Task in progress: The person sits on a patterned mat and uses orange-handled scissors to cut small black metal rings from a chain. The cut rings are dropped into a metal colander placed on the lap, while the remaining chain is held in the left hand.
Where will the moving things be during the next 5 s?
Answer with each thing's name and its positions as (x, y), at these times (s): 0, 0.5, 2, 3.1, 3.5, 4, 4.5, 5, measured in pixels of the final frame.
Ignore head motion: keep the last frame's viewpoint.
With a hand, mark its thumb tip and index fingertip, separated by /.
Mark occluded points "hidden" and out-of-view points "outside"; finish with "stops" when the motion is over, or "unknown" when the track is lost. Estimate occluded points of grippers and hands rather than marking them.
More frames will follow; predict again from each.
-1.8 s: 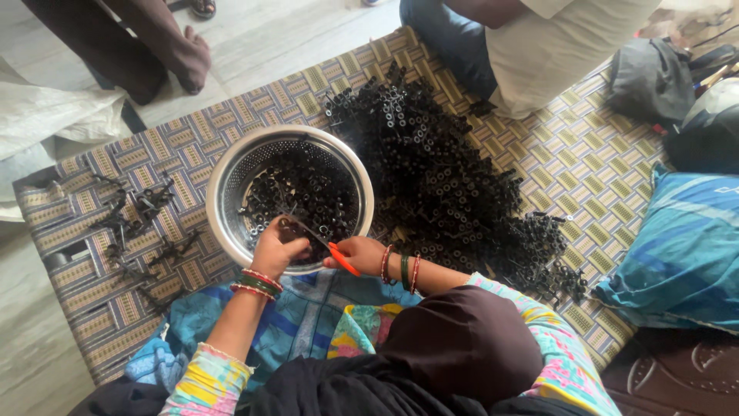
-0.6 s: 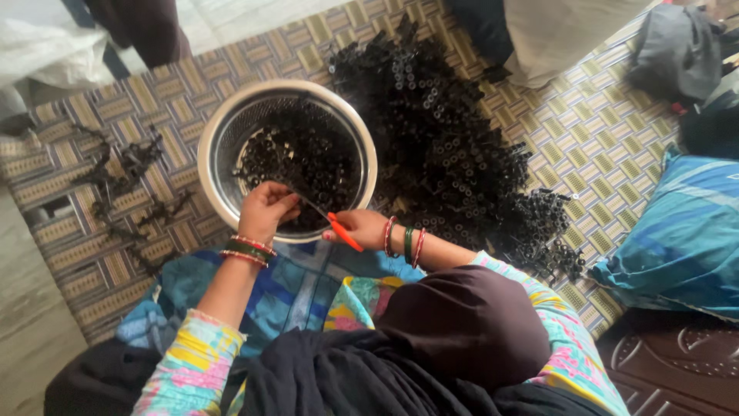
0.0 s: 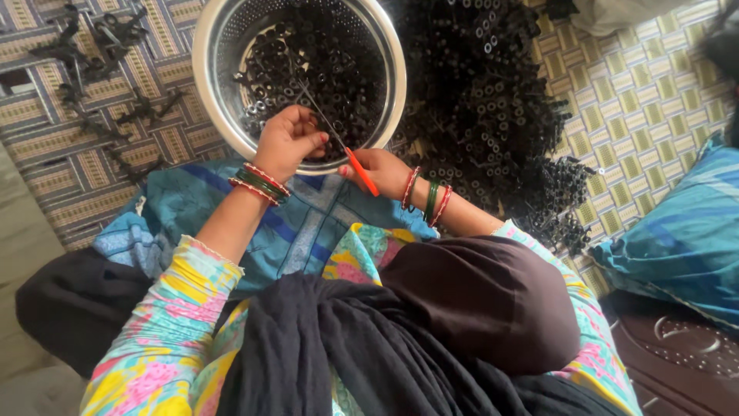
orange-handled scissors: (343, 146) (342, 154) (370, 104) (344, 147) (347, 152) (352, 151) (356, 155) (357, 158)
black ring cluster: hidden hidden (286, 82) (294, 124) (299, 127) (304, 136) (321, 148) (303, 129)
left hand: (328, 129)/(324, 117) (317, 155)/(314, 131) (298, 91)/(300, 80) (322, 123)/(318, 104) (327, 127)/(319, 111) (330, 141)/(323, 124) (341, 152)/(343, 135) (317, 120)/(310, 112)
right hand: (339, 169)/(352, 178) (338, 176)/(351, 187) (366, 144)/(379, 138) (337, 169)/(360, 167) (344, 174)/(361, 177) (350, 182)/(373, 176) (354, 186)/(378, 185) (353, 185)/(373, 185)

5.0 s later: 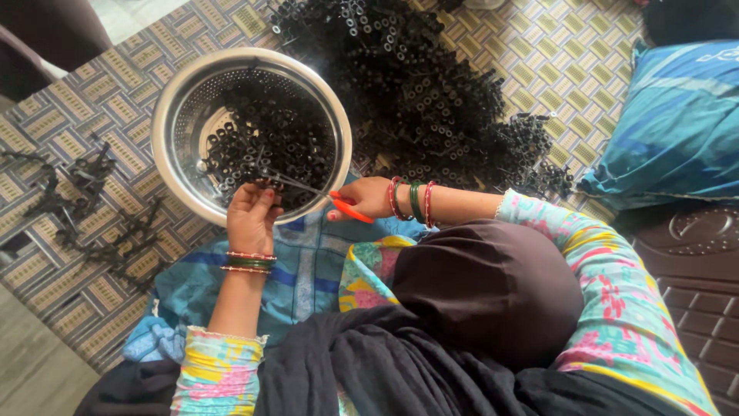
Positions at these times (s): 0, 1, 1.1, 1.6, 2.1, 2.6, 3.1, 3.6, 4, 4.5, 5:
orange-handled scissors: (323, 194) (319, 197) (321, 195) (324, 194) (326, 169) (316, 151) (296, 139) (313, 141) (308, 160) (301, 182) (304, 182)
black ring cluster: (264, 188) (260, 187) (279, 192) (298, 198) hidden hidden hidden hidden hidden hidden hidden
black ring cluster: hidden hidden hidden hidden hidden (247, 162) (292, 171) (294, 183) (250, 170) (259, 174) (264, 175)
left hand: (273, 177)/(265, 172) (288, 185)/(279, 180) (297, 188)/(288, 181) (309, 199)/(297, 178) (126, 179)/(150, 171) (268, 156)/(250, 146) (301, 162)/(294, 156) (318, 177)/(309, 165) (273, 162)/(266, 154) (281, 165)/(272, 152) (286, 171)/(275, 157)
right hand: (327, 219)/(349, 212) (330, 218)/(342, 215) (328, 214)/(342, 218) (333, 211)/(333, 218) (327, 187)/(348, 204) (317, 187)/(321, 185) (296, 179)/(298, 170) (305, 177)/(310, 178) (306, 183)/(325, 189) (309, 208)/(330, 196) (310, 206)/(328, 198)

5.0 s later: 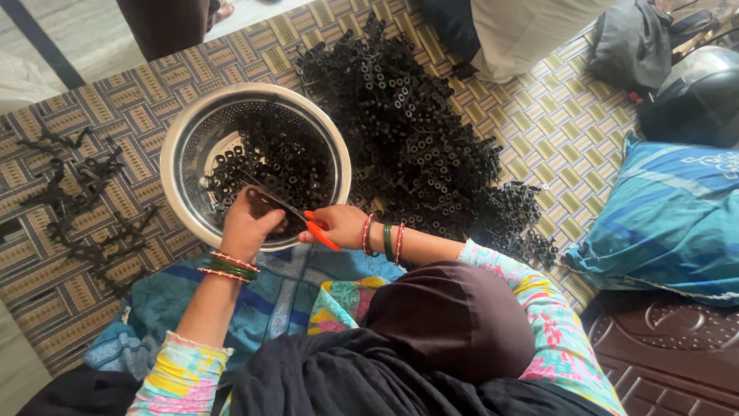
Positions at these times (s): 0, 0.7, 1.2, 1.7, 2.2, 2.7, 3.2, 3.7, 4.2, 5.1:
orange-handled scissors: (299, 215) (301, 213) (304, 204) (300, 218) (299, 219) (301, 215) (304, 217) (317, 201) (312, 201) (312, 190)
left hand: (284, 203)/(275, 189) (288, 212)/(282, 197) (267, 213)/(264, 182) (271, 195)/(264, 189) (275, 196)/(269, 190) (282, 198)/(278, 192) (291, 213)/(284, 206) (184, 180)/(180, 170) (260, 167)/(247, 146) (261, 182)/(274, 174)
right hand: (300, 239)/(320, 234) (300, 239)/(324, 240) (301, 226)/(322, 235) (301, 244)/(320, 238) (300, 242)/(324, 242) (297, 240)/(323, 240) (303, 241)/(328, 242) (311, 226)/(317, 234) (305, 227)/(314, 237) (301, 218)/(303, 224)

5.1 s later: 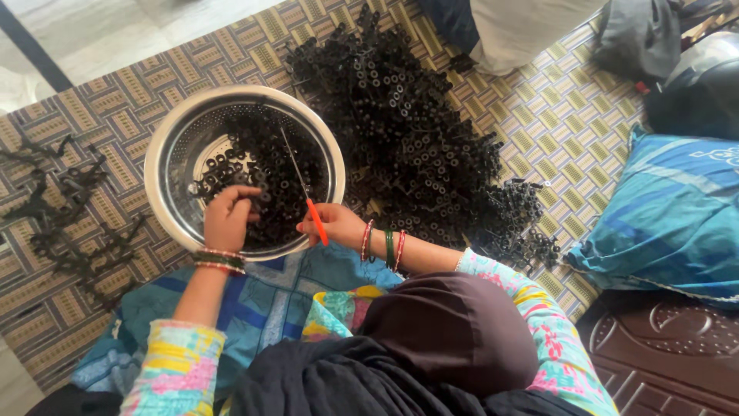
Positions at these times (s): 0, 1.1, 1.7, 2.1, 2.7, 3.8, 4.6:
orange-handled scissors: (306, 193) (302, 200) (296, 221) (294, 220) (295, 220) (300, 210) (296, 225)
black ring cluster: (257, 199) (243, 197) (251, 207) (247, 205) (264, 216) (252, 200) (253, 205)
left hand: (252, 187)/(266, 178) (258, 196)/(250, 186) (276, 205)/(267, 194) (271, 204)/(264, 189) (286, 222)/(277, 202) (262, 196)/(259, 191) (271, 203)/(264, 195)
right hand: (295, 223)/(298, 229) (299, 223)/(306, 233) (298, 248)/(319, 236) (298, 245)/(317, 239) (295, 244)/(319, 241) (296, 233)/(322, 241) (297, 250)/(322, 246)

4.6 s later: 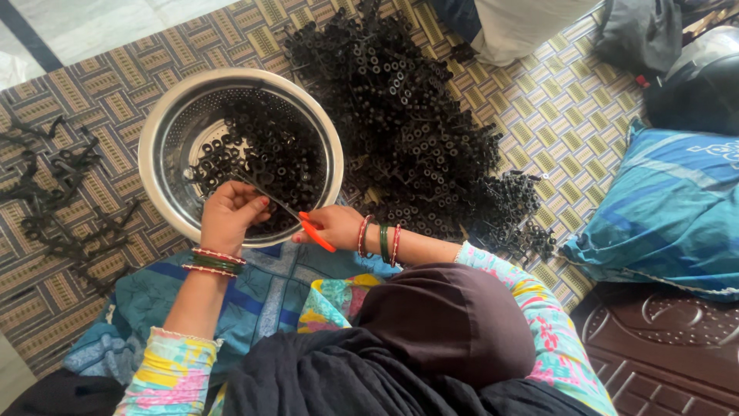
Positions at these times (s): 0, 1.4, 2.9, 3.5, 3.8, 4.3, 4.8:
black ring cluster: hidden hidden (234, 181) (247, 201) (251, 202) (265, 209) (252, 202)
left hand: (268, 190)/(261, 182) (217, 148)/(207, 132) (247, 179)/(244, 172) (267, 198)/(263, 187) (274, 203)/(269, 192) (285, 212)/(279, 195) (262, 203)/(261, 187)
right hand: (294, 239)/(319, 235) (299, 231)/(309, 242) (290, 224)/(305, 231) (291, 242)/(311, 232) (292, 241)/(312, 232) (294, 238)/(313, 237) (295, 226)/(313, 237)

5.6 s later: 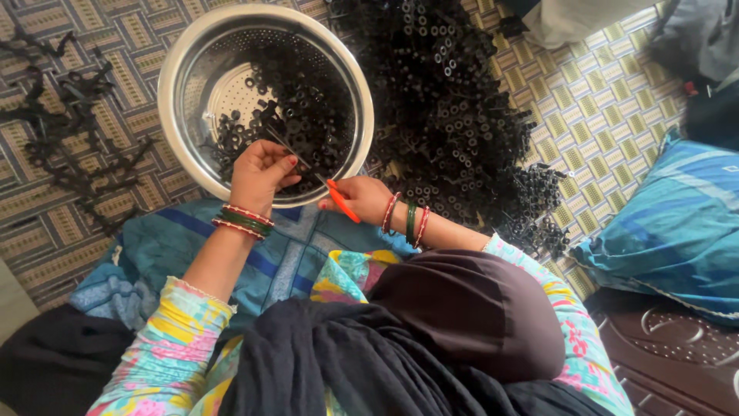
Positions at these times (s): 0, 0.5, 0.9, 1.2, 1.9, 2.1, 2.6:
orange-handled scissors: (322, 179) (324, 177) (332, 164) (335, 156) (333, 142) (328, 149) (353, 125)
black ring cluster: (278, 150) (290, 164) hidden hidden hidden hidden hidden
black ring cluster: hidden hidden hidden hidden (271, 123) (268, 123) (319, 150)
left hand: (295, 150)/(289, 144) (303, 165)/(299, 154) (132, 100)/(163, 98) (235, 102)/(237, 109) (271, 117)/(270, 110) (275, 122)/(269, 114) (319, 156)/(311, 146)
right hand: (321, 206)/(342, 207) (323, 203)/(334, 206) (327, 194)/(328, 196) (327, 186)/(329, 190) (325, 180)/(330, 179) (327, 177)/(331, 184) (329, 164)/(335, 160)

